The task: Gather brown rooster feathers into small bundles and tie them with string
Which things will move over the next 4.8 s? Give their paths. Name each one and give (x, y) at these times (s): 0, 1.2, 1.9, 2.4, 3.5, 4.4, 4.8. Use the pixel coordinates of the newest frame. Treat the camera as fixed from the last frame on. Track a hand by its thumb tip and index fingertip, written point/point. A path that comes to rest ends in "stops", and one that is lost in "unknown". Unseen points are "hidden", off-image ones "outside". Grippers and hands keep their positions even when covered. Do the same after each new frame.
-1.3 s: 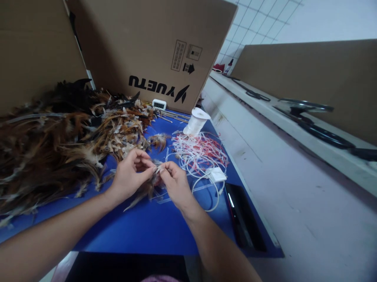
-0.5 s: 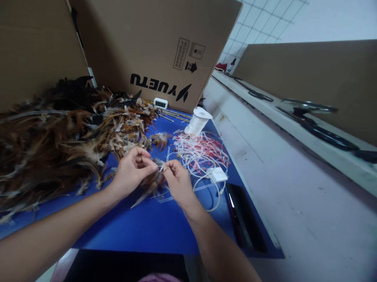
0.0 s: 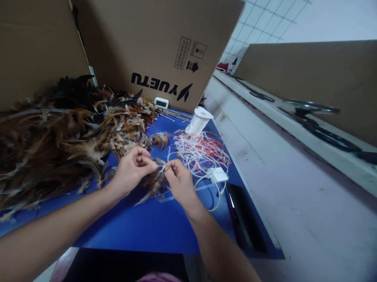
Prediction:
left hand: (159, 165)/(148, 157) (164, 173)/(160, 163) (162, 168)/(159, 167) (163, 171)/(160, 169) (162, 168)/(160, 171) (160, 166)/(158, 171) (160, 165)/(157, 171)

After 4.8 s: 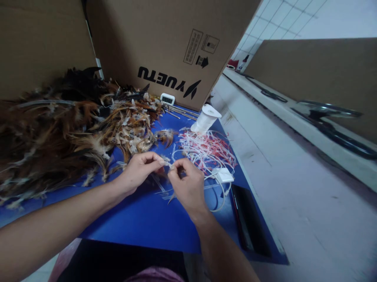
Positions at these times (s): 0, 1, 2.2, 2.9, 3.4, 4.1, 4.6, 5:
tied brown feather bundle: (163, 172) (165, 175) (165, 163) (140, 159) (58, 152) outside hidden hidden
left hand: (166, 162)/(162, 168) (167, 165)/(166, 168) (157, 160)/(162, 159) (121, 164)/(135, 159) unknown
right hand: (176, 170)/(172, 170) (180, 163)/(176, 161) (181, 161)/(179, 153) (176, 162)/(175, 156) (170, 166)/(167, 164) (170, 167)/(165, 166) (172, 167)/(166, 165) (194, 155)/(190, 151)

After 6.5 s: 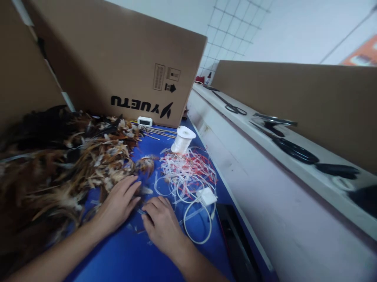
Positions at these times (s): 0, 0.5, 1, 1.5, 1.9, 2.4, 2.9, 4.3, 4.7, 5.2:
loose brown and grey feather tuft: (145, 165) (145, 165) (145, 165) (142, 152) hidden hidden hidden hidden hidden hidden
left hand: (136, 197)/(141, 184) (146, 251)/(149, 249) (146, 250)/(145, 250) (137, 215)/(146, 204) (125, 185)/(128, 174) (123, 183)/(130, 182) (123, 193)/(132, 190) (126, 182)/(129, 183) (128, 206)/(142, 203) (148, 209)/(159, 206)
right hand: (144, 215)/(141, 214) (150, 205)/(143, 203) (127, 201)/(129, 179) (113, 181)/(116, 170) (141, 145)/(138, 141) (133, 139)/(129, 134) (140, 153)/(135, 151) (151, 146)/(147, 146) (155, 163)/(152, 163) (142, 171)/(138, 175)

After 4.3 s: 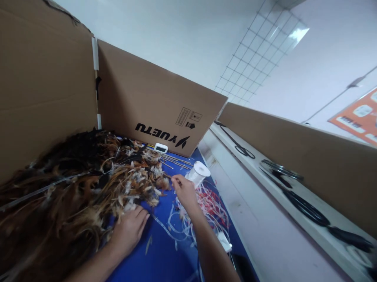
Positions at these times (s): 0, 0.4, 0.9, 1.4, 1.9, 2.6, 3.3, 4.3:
small bunch of brown feathers: hidden hidden (157, 202) (157, 212) (156, 212) (156, 212) (156, 213) (155, 209)
left hand: (148, 216)/(148, 216) (156, 249)/(167, 247) (175, 256)/(184, 253) (156, 218)/(156, 217) (158, 219)/(153, 228) (158, 221)/(153, 234) (157, 221)/(153, 230) (152, 220)/(151, 220)
right hand: (175, 180)/(170, 180) (180, 201)/(176, 200) (162, 204)/(158, 208) (163, 217)/(165, 217) (158, 225)/(157, 228) (162, 225)/(157, 224) (169, 224)/(164, 221) (172, 219)/(169, 221)

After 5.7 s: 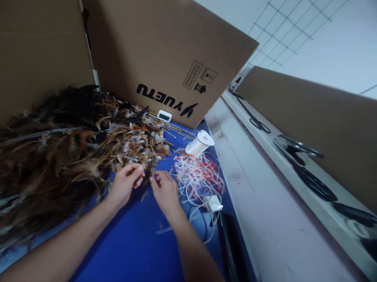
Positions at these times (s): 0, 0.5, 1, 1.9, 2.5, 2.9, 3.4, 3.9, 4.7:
small bunch of brown feathers: (148, 170) (149, 170) (151, 171) (155, 173) (160, 181) (162, 183) (161, 182) (161, 182) (159, 179)
left hand: (145, 167)/(144, 169) (146, 168)/(144, 170) (149, 171)/(146, 173) (154, 177)/(153, 181) (157, 183)/(155, 188) (159, 187)/(155, 194) (159, 186)/(154, 193) (159, 186)/(155, 192) (157, 183)/(156, 187)
right hand: (154, 178)/(151, 175) (161, 178)/(159, 179) (165, 175)/(165, 172) (160, 179)/(160, 177) (166, 176)/(166, 179) (161, 181)/(163, 183) (159, 183)/(161, 184) (157, 184)/(161, 185) (157, 185)/(159, 182)

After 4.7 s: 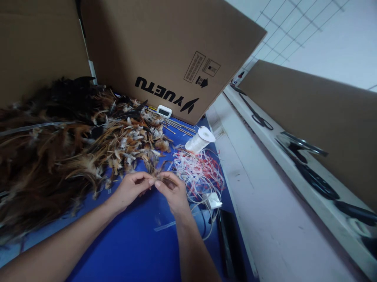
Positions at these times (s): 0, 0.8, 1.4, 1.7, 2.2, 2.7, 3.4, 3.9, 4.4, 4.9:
small bunch of brown feathers: (157, 175) (158, 176) (153, 172) (150, 170) (151, 171) (151, 171) (151, 170) (155, 175) stops
left hand: (155, 180)/(154, 184) (157, 182)/(153, 190) (150, 172)/(149, 176) (145, 166)/(143, 169) (146, 167)/(145, 169) (146, 168)/(144, 170) (147, 169)/(146, 173) (153, 176)/(153, 180) stops
right hand: (156, 182)/(158, 179) (156, 180)/(158, 184) (167, 174)/(166, 172) (165, 174)/(162, 172) (164, 176)/(160, 175) (170, 176)/(165, 176) (166, 174)/(165, 174) (157, 179)/(156, 182) (175, 171)/(175, 171) (166, 176)/(166, 175)

